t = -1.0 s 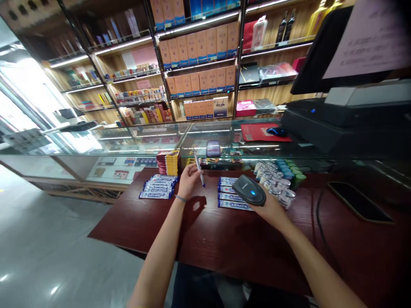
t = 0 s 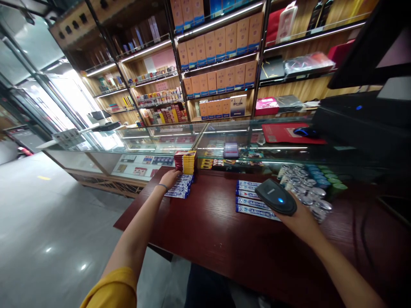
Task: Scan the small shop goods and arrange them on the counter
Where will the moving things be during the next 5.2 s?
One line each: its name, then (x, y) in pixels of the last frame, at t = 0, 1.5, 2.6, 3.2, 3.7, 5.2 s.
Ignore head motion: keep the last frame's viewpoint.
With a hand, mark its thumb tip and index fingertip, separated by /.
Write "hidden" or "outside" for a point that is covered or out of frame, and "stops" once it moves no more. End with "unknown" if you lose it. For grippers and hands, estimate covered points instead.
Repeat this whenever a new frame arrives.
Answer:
black handheld barcode scanner: (276, 197) (300, 189) (297, 190) (277, 197) (278, 195) (268, 202)
blue and white stick packet: (250, 194) (250, 194) (257, 186) (238, 175) (234, 175) (179, 181)
left hand: (178, 179)/(183, 175) (256, 197)/(259, 196) (246, 188)/(250, 189) (234, 178)/(238, 180) (230, 176)/(234, 178) (173, 180)/(179, 177)
right hand: (273, 208)/(274, 194) (288, 197)/(295, 185) (286, 197)/(295, 186) (273, 208)/(275, 191) (274, 207)/(276, 191) (267, 211)/(269, 200)

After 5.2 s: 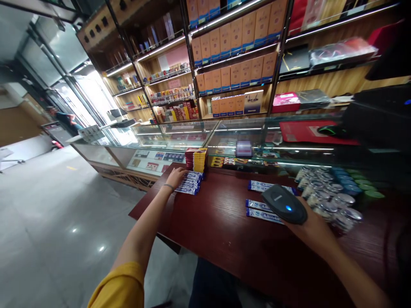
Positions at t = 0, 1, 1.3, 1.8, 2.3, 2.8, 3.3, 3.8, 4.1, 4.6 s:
black handheld barcode scanner: (284, 204) (301, 197) (316, 194) (323, 193) (330, 192) (319, 195) (292, 201) (295, 198) (300, 196) (302, 198)
blue and white stick packet: (263, 188) (263, 188) (263, 188) (263, 188) (286, 196) (248, 173) (249, 175) (247, 174) (248, 169) (223, 168)
left hand: (184, 176)/(190, 173) (208, 171)/(209, 166) (241, 179)/(244, 172) (270, 192)/(276, 186) (271, 193)/(274, 192) (244, 171)/(248, 175) (250, 178)/(250, 177) (244, 174)/(247, 174) (248, 172)/(244, 167) (213, 174)/(216, 168)
right hand: (282, 214)/(285, 203) (292, 208)/(299, 196) (302, 202)/(311, 189) unknown

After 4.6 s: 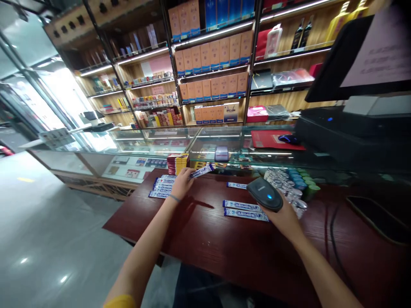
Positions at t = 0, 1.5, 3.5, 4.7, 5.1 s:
black handheld barcode scanner: (265, 194) (265, 195) (281, 189) (260, 195) (262, 195)
blue and white stick packet: (202, 171) (174, 180) (172, 181) hidden hidden
blue and white stick packet: (239, 186) (239, 186) (226, 178) (221, 175) (210, 166)
left hand: (194, 178)/(196, 172) (170, 180)/(175, 174) (224, 179)/(225, 178) (220, 179)/(219, 176) (209, 178)/(207, 171)
right hand: (258, 203)/(263, 191) (257, 203)/(262, 194) (268, 196)/(275, 185) (258, 207)/(259, 194) (258, 205)/(260, 193)

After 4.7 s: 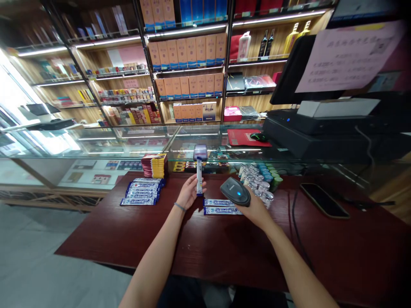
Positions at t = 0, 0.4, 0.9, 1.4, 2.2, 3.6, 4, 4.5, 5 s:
black handheld barcode scanner: (236, 192) (237, 191) (230, 196) (229, 196) (236, 191) (248, 186) (247, 186) (234, 195) (236, 192)
blue and white stick packet: (199, 175) (188, 167) (152, 181) (148, 185) (139, 187) hidden hidden hidden hidden
blue and white stick packet: (221, 203) (221, 203) (221, 203) (221, 203) (221, 203) (219, 189) (199, 181) (199, 179) (198, 178)
left hand: (199, 179)/(198, 176) (188, 178)/(185, 171) (145, 187)/(149, 180) (139, 189)/(146, 184) (166, 185)/(171, 178) (214, 194)/(215, 189) (197, 180)/(202, 181) (195, 180)/(201, 181) (196, 179)/(199, 179)
right hand: (234, 203)/(235, 191) (234, 201)/(236, 189) (227, 206)/(229, 193) (227, 205)/(228, 193) (232, 201)/(234, 191) (241, 194)/(245, 182) (239, 193)/(244, 183) (233, 204)/(234, 193) (234, 203)/(235, 190)

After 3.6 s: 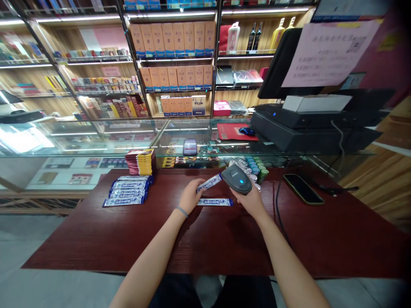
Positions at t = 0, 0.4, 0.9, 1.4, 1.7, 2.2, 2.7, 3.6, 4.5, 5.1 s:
black handheld barcode scanner: (237, 179) (236, 180) (224, 189) (226, 186) (228, 185) (228, 185) (228, 186) (230, 183) (240, 177) (239, 178)
blue and white stick packet: (209, 183) (189, 176) (189, 174) (187, 173) (163, 166) (128, 172) (133, 182) (120, 185) hidden hidden
blue and white stick packet: (215, 202) (215, 202) (215, 202) (215, 202) (215, 202) (215, 202) (215, 202) (215, 202) (216, 202) (194, 177)
left hand: (204, 189)/(205, 184) (187, 176)/(191, 176) (185, 176)/(191, 176) (185, 175)/(189, 174) (167, 167)/(164, 165) (124, 182)/(123, 174) (124, 189)/(131, 183) (143, 185)/(150, 177) (214, 204)/(210, 197) (193, 179)/(196, 180)
right hand: (230, 187)/(234, 175) (228, 187)/(233, 177) (223, 198)/(224, 187) (223, 197)/(224, 184) (224, 195)/(227, 180) (224, 195)/(227, 180) (224, 194)/(226, 181) (225, 192)/(228, 181) (232, 185)/(235, 175) (230, 185)/(236, 177)

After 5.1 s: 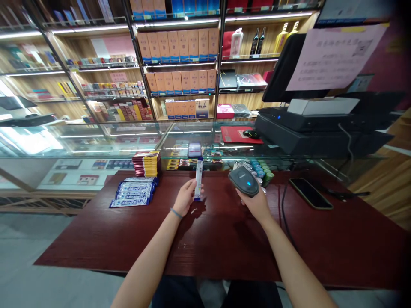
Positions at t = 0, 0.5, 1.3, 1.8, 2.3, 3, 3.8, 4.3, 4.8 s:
black handheld barcode scanner: (244, 181) (230, 192) (231, 189) (231, 189) (233, 189) (233, 190) (271, 174) (307, 172) (304, 174)
blue and white stick packet: (198, 180) (194, 178) (184, 174) (134, 172) (139, 183) (141, 183) (137, 184) stops
left hand: (197, 181)/(200, 182) (191, 179)/(197, 181) (183, 173)/(184, 172) (135, 180)/(133, 173) (131, 187)/(137, 181) (131, 188)/(139, 180) (197, 177)/(196, 167) (249, 194)/(249, 181) (251, 197)/(252, 189)
right hand: (235, 188)/(241, 180) (227, 202)/(228, 187) (228, 199)/(229, 186) (229, 198)/(230, 187) (229, 198)/(231, 185) (229, 197)/(231, 186) (258, 181)/(262, 183) (289, 177)/(293, 186) (288, 178)/(290, 187)

